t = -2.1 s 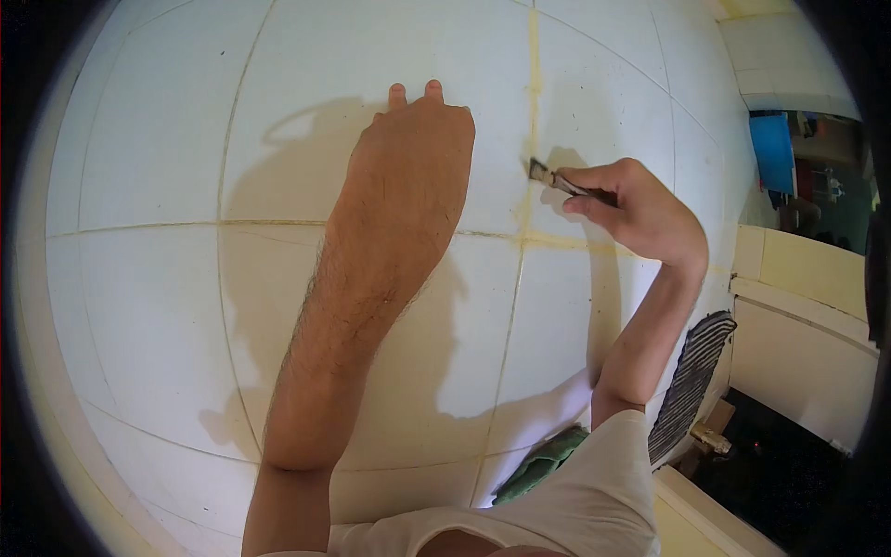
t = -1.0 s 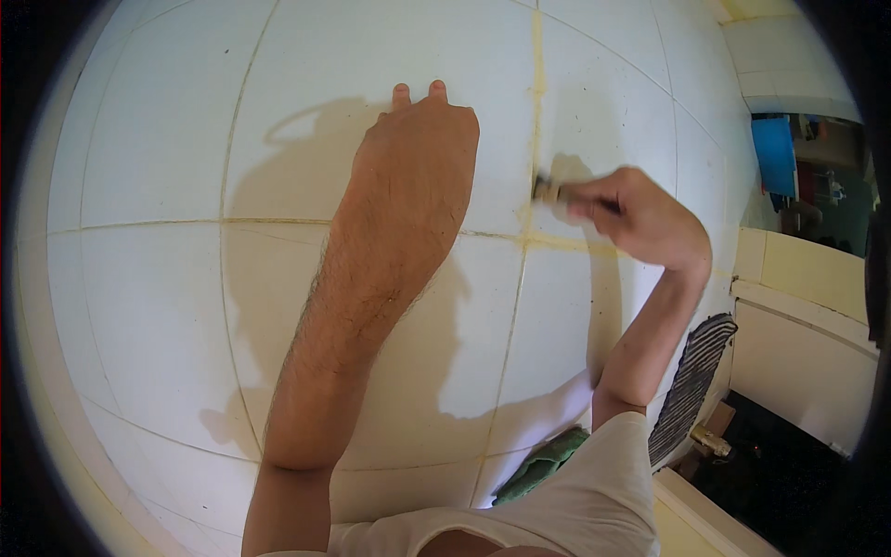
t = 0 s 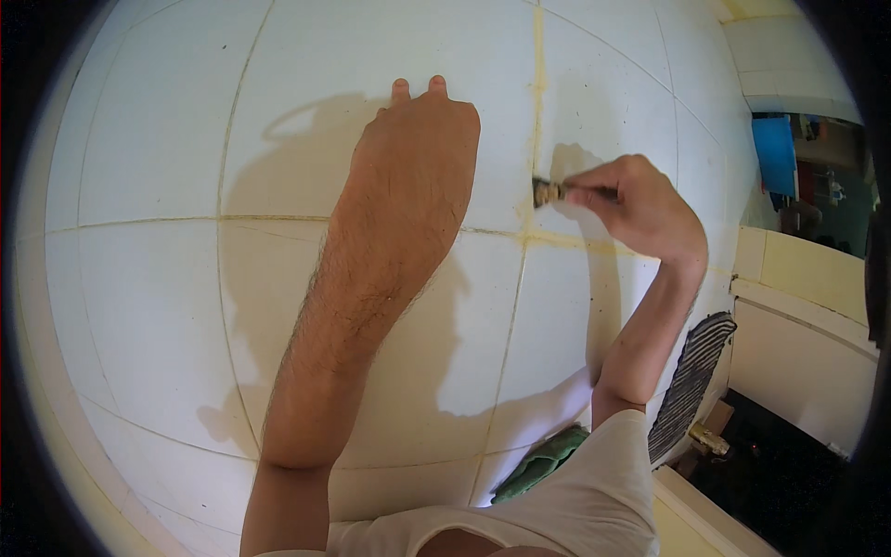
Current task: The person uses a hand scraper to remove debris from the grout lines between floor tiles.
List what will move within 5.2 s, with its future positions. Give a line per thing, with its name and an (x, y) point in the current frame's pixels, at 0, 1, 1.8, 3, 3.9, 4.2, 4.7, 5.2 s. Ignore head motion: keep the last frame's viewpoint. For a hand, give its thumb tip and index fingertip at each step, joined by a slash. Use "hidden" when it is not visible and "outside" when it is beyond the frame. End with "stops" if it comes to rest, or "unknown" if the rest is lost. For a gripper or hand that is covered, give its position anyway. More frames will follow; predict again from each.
metal hand scraper: (568, 191) (566, 191) (564, 191) (565, 194) (563, 235) (574, 167) (579, 163) (573, 173)
right hand: (578, 199)/(569, 192) (587, 198)/(566, 192) (585, 190)/(567, 184) (589, 196)/(562, 188) (582, 227)/(561, 222) (589, 171)/(582, 157) (583, 173)/(589, 163) (577, 174)/(590, 165)

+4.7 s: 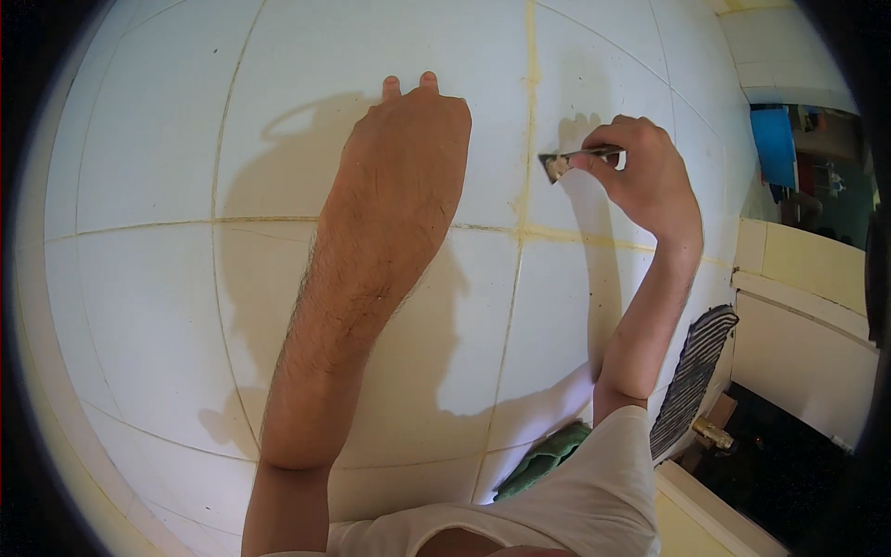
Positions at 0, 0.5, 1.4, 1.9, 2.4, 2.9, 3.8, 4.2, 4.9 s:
metal hand scraper: (576, 159) (571, 169) (555, 93) (573, 107) (559, 129) (554, 125) (558, 98) (561, 101) (564, 107)
right hand: (580, 169)/(586, 158) (574, 170)/(587, 160) (585, 127)/(564, 96) (592, 132)/(573, 104) (578, 141)/(563, 115) (574, 136)/(559, 109) (578, 126)/(568, 101) (593, 137)/(570, 100) (595, 132)/(569, 100)

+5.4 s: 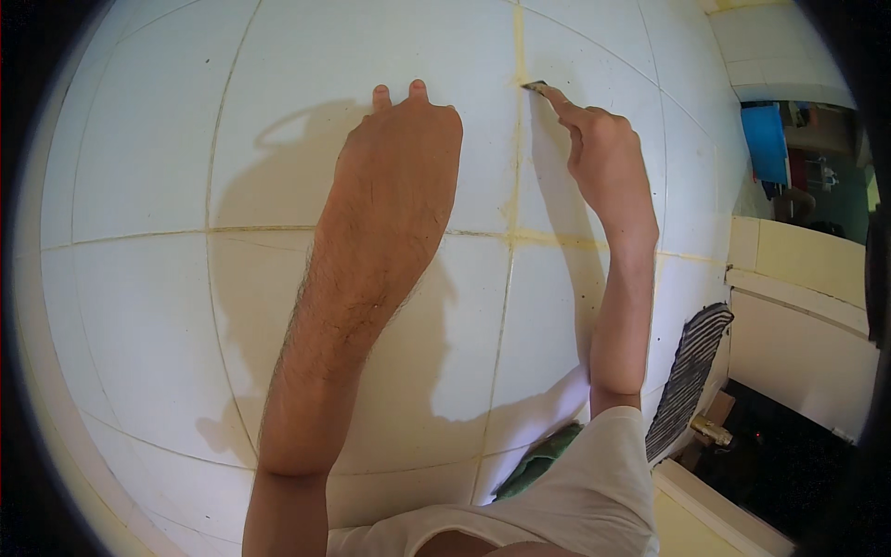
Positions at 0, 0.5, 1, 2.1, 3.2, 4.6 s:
metal hand scraper: (548, 95) (549, 90) (550, 112) (556, 139) (557, 143) (593, 156)
left hand: (383, 172)/(434, 114) (378, 171)/(435, 111) (375, 167)/(433, 109) (382, 166)/(434, 111) (423, 137)/(442, 114) (446, 92)/(430, 116)
right hand: (589, 140)/(554, 93) (589, 142)/(554, 92) (586, 145)/(547, 105) (559, 143)/(558, 133) (559, 148)/(565, 150) (608, 157)/(600, 153)

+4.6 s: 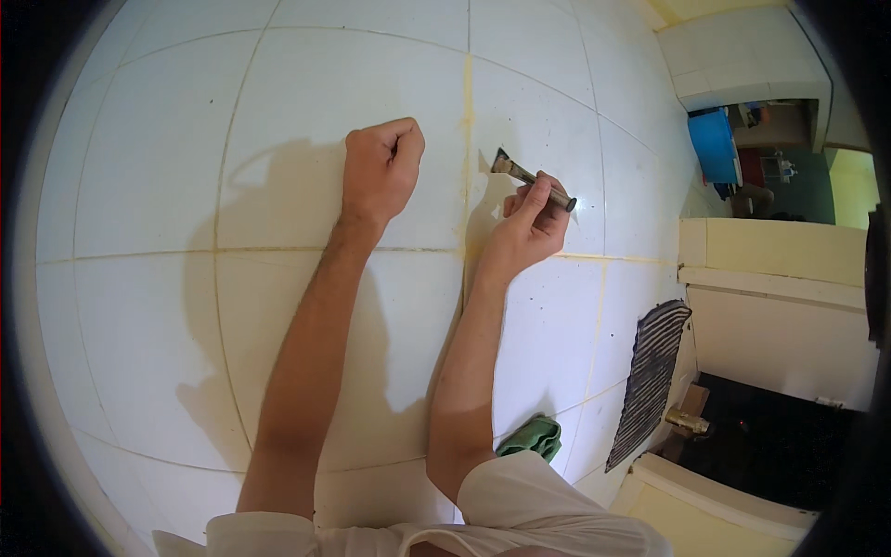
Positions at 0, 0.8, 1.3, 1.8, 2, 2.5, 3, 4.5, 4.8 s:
metal hand scraper: (530, 180) (509, 174) (522, 177) (518, 175) (514, 171) (511, 176) (511, 174) (504, 157) (495, 151)
left hand: (409, 136)/(396, 156) (422, 152)/(411, 173) (408, 149)/(407, 114) (386, 243)/(404, 145) (381, 244)/(400, 143) (382, 227)/(403, 143) stops
right hand: (543, 179)/(537, 177) (527, 158)/(514, 165) (544, 162)/(531, 165) (532, 160)/(558, 155) (522, 156)/(552, 145) (520, 158)/(548, 145) (517, 157)/(547, 145) (503, 156)/(509, 147) (491, 158)/(491, 147)

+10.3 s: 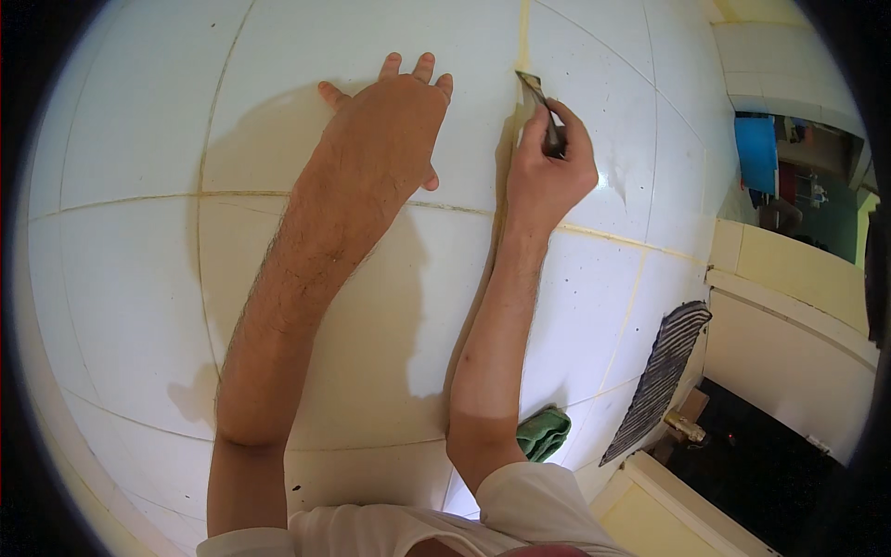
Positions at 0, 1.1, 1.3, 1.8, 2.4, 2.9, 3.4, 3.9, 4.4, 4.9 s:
right hand: (539, 114)/(544, 108) (535, 110)/(542, 100) (545, 114)/(552, 103) (534, 114)/(542, 101) (532, 114)/(545, 102) (521, 114)/(536, 102) stops

